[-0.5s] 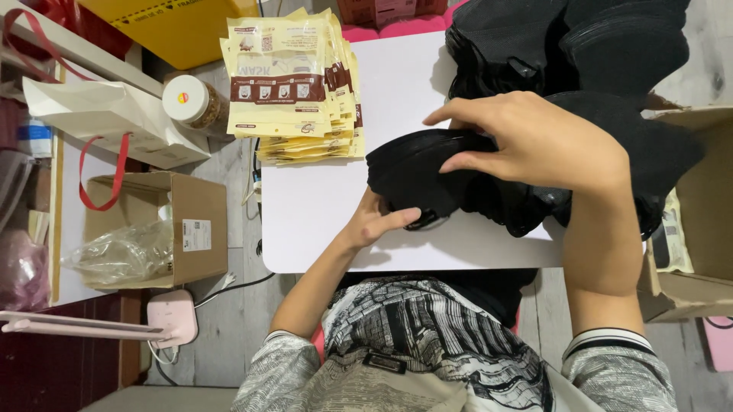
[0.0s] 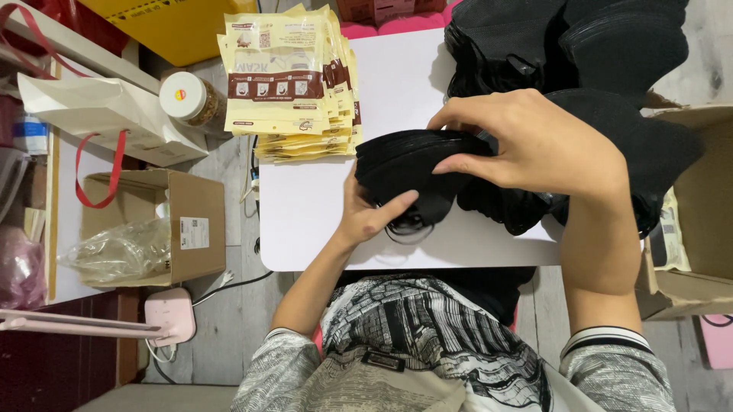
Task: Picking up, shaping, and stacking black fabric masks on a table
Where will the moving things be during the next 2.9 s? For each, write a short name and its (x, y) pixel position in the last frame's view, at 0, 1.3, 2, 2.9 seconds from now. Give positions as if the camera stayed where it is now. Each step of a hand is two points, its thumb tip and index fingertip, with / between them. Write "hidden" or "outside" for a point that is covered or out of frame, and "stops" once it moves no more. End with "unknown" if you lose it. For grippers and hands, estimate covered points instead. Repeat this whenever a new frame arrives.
bunch of black fabric masks: (415, 174) (418, 170) (407, 168) (398, 125)
left hand: (413, 193)/(396, 152) (432, 198)/(429, 169) (415, 191)/(420, 177) (404, 149)/(405, 135)
right hand: (435, 170)/(437, 134) (441, 156)/(453, 124) (521, 104)/(529, 69) (558, 122)/(557, 96)

